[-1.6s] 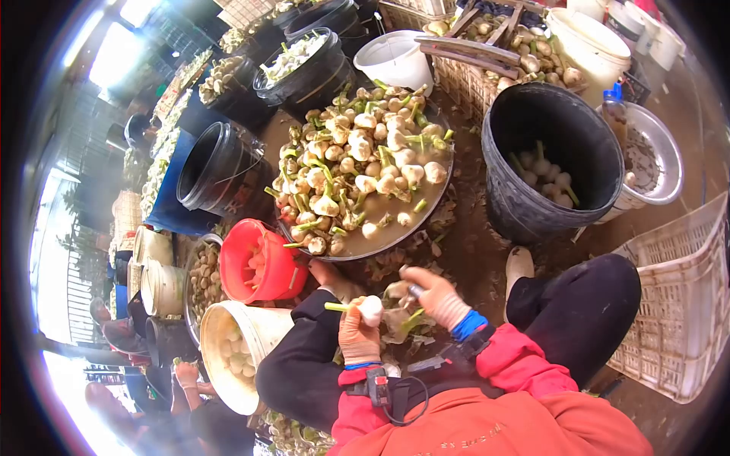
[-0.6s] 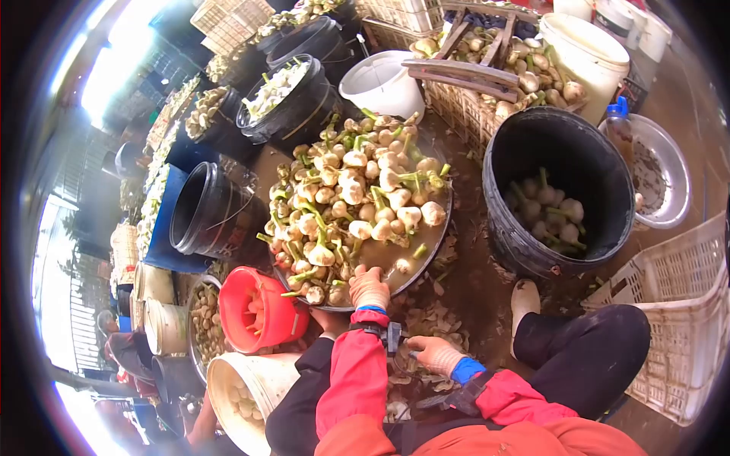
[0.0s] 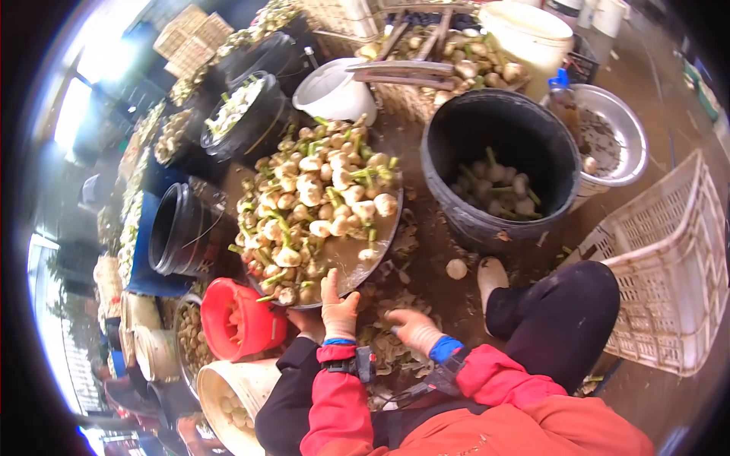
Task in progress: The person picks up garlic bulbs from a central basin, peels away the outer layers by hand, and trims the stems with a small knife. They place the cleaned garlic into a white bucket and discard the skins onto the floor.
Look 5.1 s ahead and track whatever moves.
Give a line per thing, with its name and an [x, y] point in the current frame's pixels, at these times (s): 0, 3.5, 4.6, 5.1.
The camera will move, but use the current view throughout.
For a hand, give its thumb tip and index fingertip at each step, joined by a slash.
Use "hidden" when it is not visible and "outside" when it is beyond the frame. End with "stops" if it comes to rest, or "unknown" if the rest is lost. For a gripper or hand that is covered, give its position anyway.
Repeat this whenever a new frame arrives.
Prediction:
small knife: [394, 328] hidden [411, 328] [406, 328]
garlic bulb with short stem: [456, 269] hidden [368, 352] [253, 390]
left hand: [355, 293]/[340, 275] [383, 342]/[395, 328] [343, 361]/[361, 347] [243, 400]/[247, 368]
right hand: [395, 328]/[391, 315] [393, 367]/[393, 359] [409, 329]/[404, 308] [416, 350]/[400, 338]

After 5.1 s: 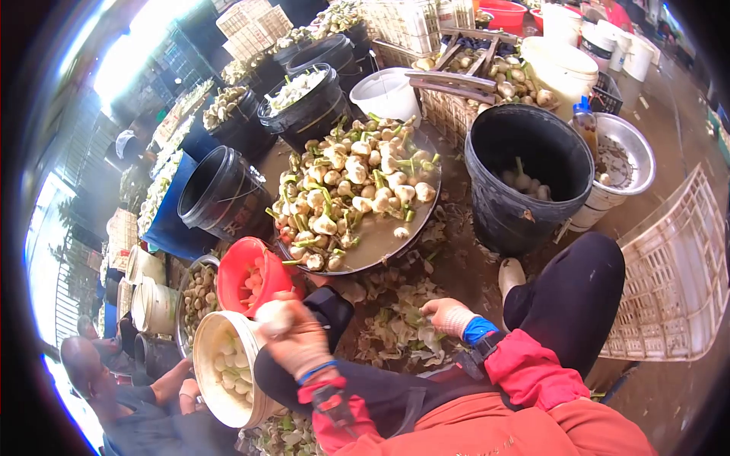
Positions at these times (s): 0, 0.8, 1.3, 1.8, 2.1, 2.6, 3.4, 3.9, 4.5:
small knife: [435, 289] [424, 301] [424, 284] [427, 290] [426, 290] [424, 291] [428, 290] [418, 299] [419, 297]
garlic bulb with green stem: hidden [367, 202] [410, 285] [407, 293] [413, 294] [409, 296] [415, 294] [405, 295] [393, 303]
left hand: [254, 333]/[269, 301] [384, 219]/[377, 208] [425, 299]/[405, 278] [390, 297]/[397, 283] [417, 300]/[398, 277] [394, 294]/[397, 281] [420, 301]/[393, 282] [400, 294]/[400, 285] [383, 295]/[386, 291]
right hand: [436, 323]/[422, 311] [424, 299]/[420, 291] [423, 285]/[419, 264] [427, 289]/[417, 274] [421, 286]/[418, 271] [421, 293]/[415, 273] [422, 289]/[419, 274] [414, 299]/[408, 287] [422, 297]/[415, 280]

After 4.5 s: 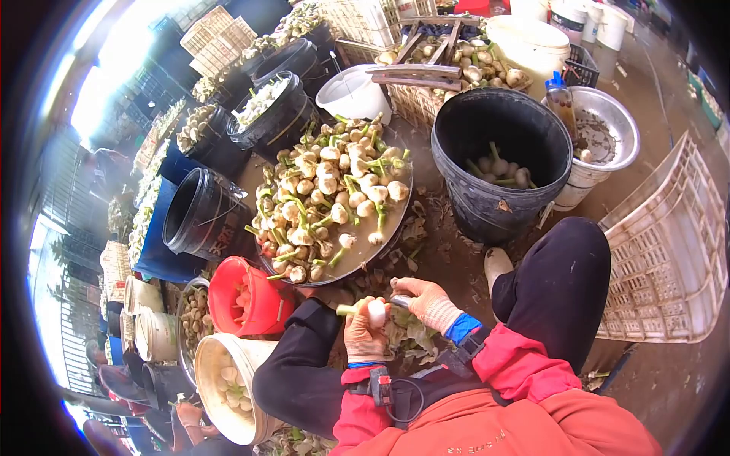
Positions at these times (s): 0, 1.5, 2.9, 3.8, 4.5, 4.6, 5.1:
small knife: [399, 301] [410, 289] [410, 289] [419, 272] [415, 287] [406, 290] [398, 302]
garlic bulb with green stem: [375, 237] [375, 226] [397, 296] [379, 299] [384, 304] [385, 306] [379, 309]
left hand: [361, 305]/[365, 300] [386, 237]/[378, 227] [407, 305]/[384, 284] [377, 313]/[366, 293] [372, 314]/[375, 290] [374, 316]/[370, 289] [369, 312]/[368, 293]
right hand: [403, 301]/[394, 284] [409, 285]/[406, 274] [411, 294]/[403, 274] [421, 288]/[418, 269] [426, 288]/[414, 268] [413, 293]/[401, 273] [399, 301]/[388, 283]

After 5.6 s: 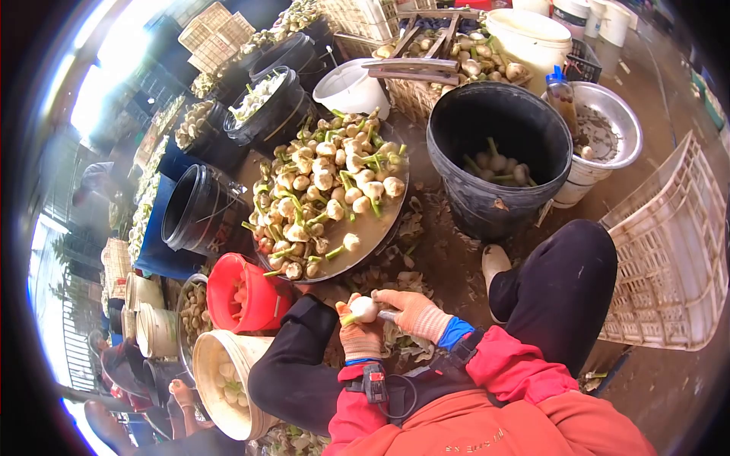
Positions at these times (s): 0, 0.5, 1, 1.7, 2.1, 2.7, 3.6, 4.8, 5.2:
small knife: [387, 315] [392, 309] [396, 298] [397, 302] [430, 259] [401, 305] [404, 292] hidden [410, 292]
garlic bulb with green stem: [363, 309] [384, 314] [382, 319] [383, 316] [361, 307] hidden hidden hidden hidden
garlic bulb with green stem: [351, 242] [351, 242] [351, 242] [351, 242] [351, 242] [353, 240] [397, 303] [368, 306] [371, 318]
left hand: [345, 305]/[354, 298] [370, 299]/[370, 295] [362, 306]/[368, 291] [364, 308]/[369, 290] [369, 317]/[352, 289] [366, 237]/[343, 234] [409, 310]/[391, 281] [382, 299]/[365, 292] [340, 313]/[367, 299]
right hand: [385, 313]/[378, 295] [391, 306]/[381, 292] [393, 295]/[384, 282] [392, 301]/[383, 282] [422, 258]/[420, 246] [403, 309]/[396, 297] [400, 290]/[395, 280] [386, 313]/[378, 304] [405, 287]/[406, 280]

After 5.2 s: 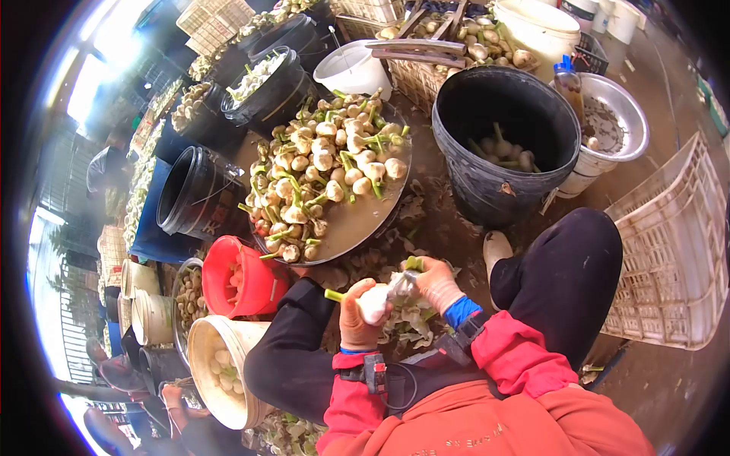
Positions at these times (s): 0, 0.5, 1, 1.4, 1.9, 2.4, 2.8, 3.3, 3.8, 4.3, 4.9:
small knife: [411, 277] [400, 280] [418, 250] [405, 285] [380, 295] [402, 269] [398, 289] [398, 291] [400, 266] [408, 276] [397, 273]
garlic bulb with green stem: [372, 303] [384, 294] [352, 284] [362, 289] [355, 289] [342, 288] [198, 347] hidden hidden hidden hidden
garlic bulb with long green stem: [334, 190] [334, 190] [334, 190] [334, 190] [334, 190] [334, 190] [334, 190] [337, 191] [372, 265] [397, 285] [380, 282]
left hand: [340, 298]/[368, 283] [371, 290]/[367, 281] [332, 290]/[337, 280] [337, 294]/[349, 278] [346, 291]/[353, 279] [327, 291]/[338, 278] [209, 335]/[217, 282] [351, 192]/[334, 191] [358, 268]/[361, 252] [408, 292]/[386, 267] [374, 286]/[376, 268]
right hand: [406, 271]/[407, 264] [402, 280]/[393, 261] [419, 252]/[417, 238] [413, 285]/[406, 275] [378, 297]/[371, 274] [400, 270]/[398, 262] [400, 297]/[393, 287] [400, 292]/[392, 280] [396, 265]/[394, 255] [402, 274]/[398, 262] [396, 277]/[387, 260]

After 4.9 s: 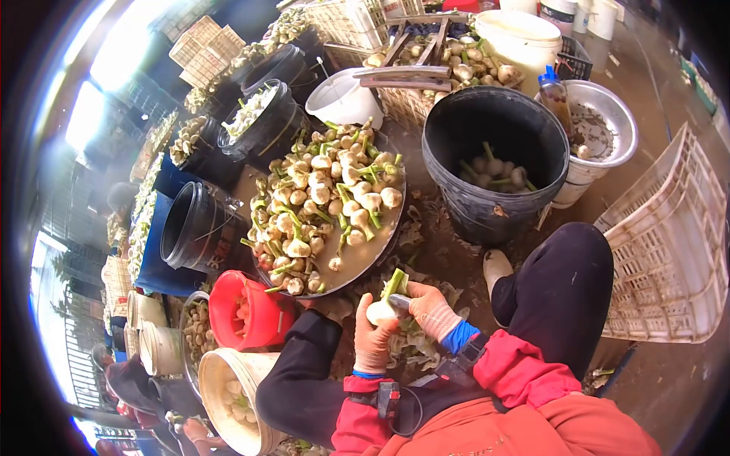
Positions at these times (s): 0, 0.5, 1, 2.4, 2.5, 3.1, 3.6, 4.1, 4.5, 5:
small knife: [398, 301] [395, 318] [418, 276] [406, 298] [399, 304] [401, 302] [403, 301] [382, 319] [410, 321] [401, 318]
garlic bulb with long green stem: [382, 311] [373, 311] [362, 324] [358, 323] [354, 322] [336, 322] [378, 317] [364, 324] [358, 315] [474, 150]
left hand: [376, 316]/[377, 297] [375, 314]/[359, 301] [344, 312]/[356, 305] [335, 316]/[355, 307] [333, 312]/[349, 308] [311, 320]/[332, 307] [354, 313]/[358, 300] [343, 313]/[346, 305] [332, 303]/[342, 295] [379, 175]/[384, 181]
right hand: [397, 305]/[387, 289] [388, 317]/[379, 303] [408, 301]/[405, 285] [401, 302]/[396, 284] [393, 305]/[389, 285] [406, 320]/[390, 303] [408, 300]/[397, 287] [383, 316]/[378, 301] [414, 320]/[407, 310] [412, 318]/[400, 312]

